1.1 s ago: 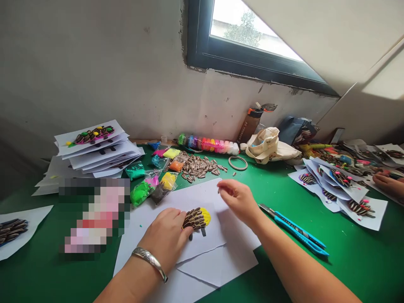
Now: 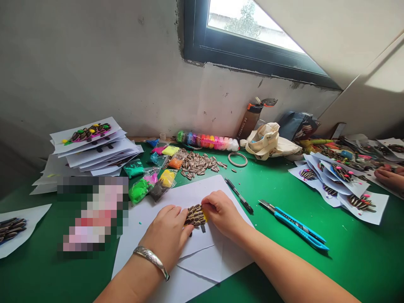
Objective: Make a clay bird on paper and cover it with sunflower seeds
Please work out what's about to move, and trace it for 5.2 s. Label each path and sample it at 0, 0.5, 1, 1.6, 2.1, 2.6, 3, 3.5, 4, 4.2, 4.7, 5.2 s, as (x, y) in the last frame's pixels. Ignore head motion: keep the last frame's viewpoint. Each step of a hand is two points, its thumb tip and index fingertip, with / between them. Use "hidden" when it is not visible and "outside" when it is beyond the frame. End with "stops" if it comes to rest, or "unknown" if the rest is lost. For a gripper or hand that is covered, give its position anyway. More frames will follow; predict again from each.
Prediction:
striped sunflower seed: (234, 171) (234, 171) (234, 171) (234, 171) (223, 186) (207, 207) (204, 208) stops
left hand: (189, 223)/(189, 219) (190, 223)/(190, 215) (202, 220)/(201, 205) (201, 220)/(197, 200) (195, 215)/(193, 203) (197, 216)/(199, 209) (199, 219)/(199, 210) (199, 220)/(200, 213) (199, 221)/(199, 210) stops
right hand: (208, 206)/(202, 208) (210, 206)/(206, 210) (208, 205)/(205, 210) (225, 184)/(219, 186) (234, 171)/(229, 172) (210, 206)/(205, 207) (209, 209)/(204, 214) (214, 208)/(209, 212) (211, 209)/(209, 216) (209, 209)/(207, 216) (229, 167)/(224, 170) (225, 177)/(221, 178)

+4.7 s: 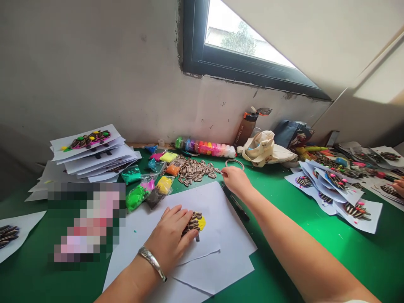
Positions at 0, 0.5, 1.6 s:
striped sunflower seed: (219, 171) (221, 180) (203, 219)
right hand: (226, 174)/(222, 177) (222, 184)/(218, 185) (210, 220)/(203, 223)

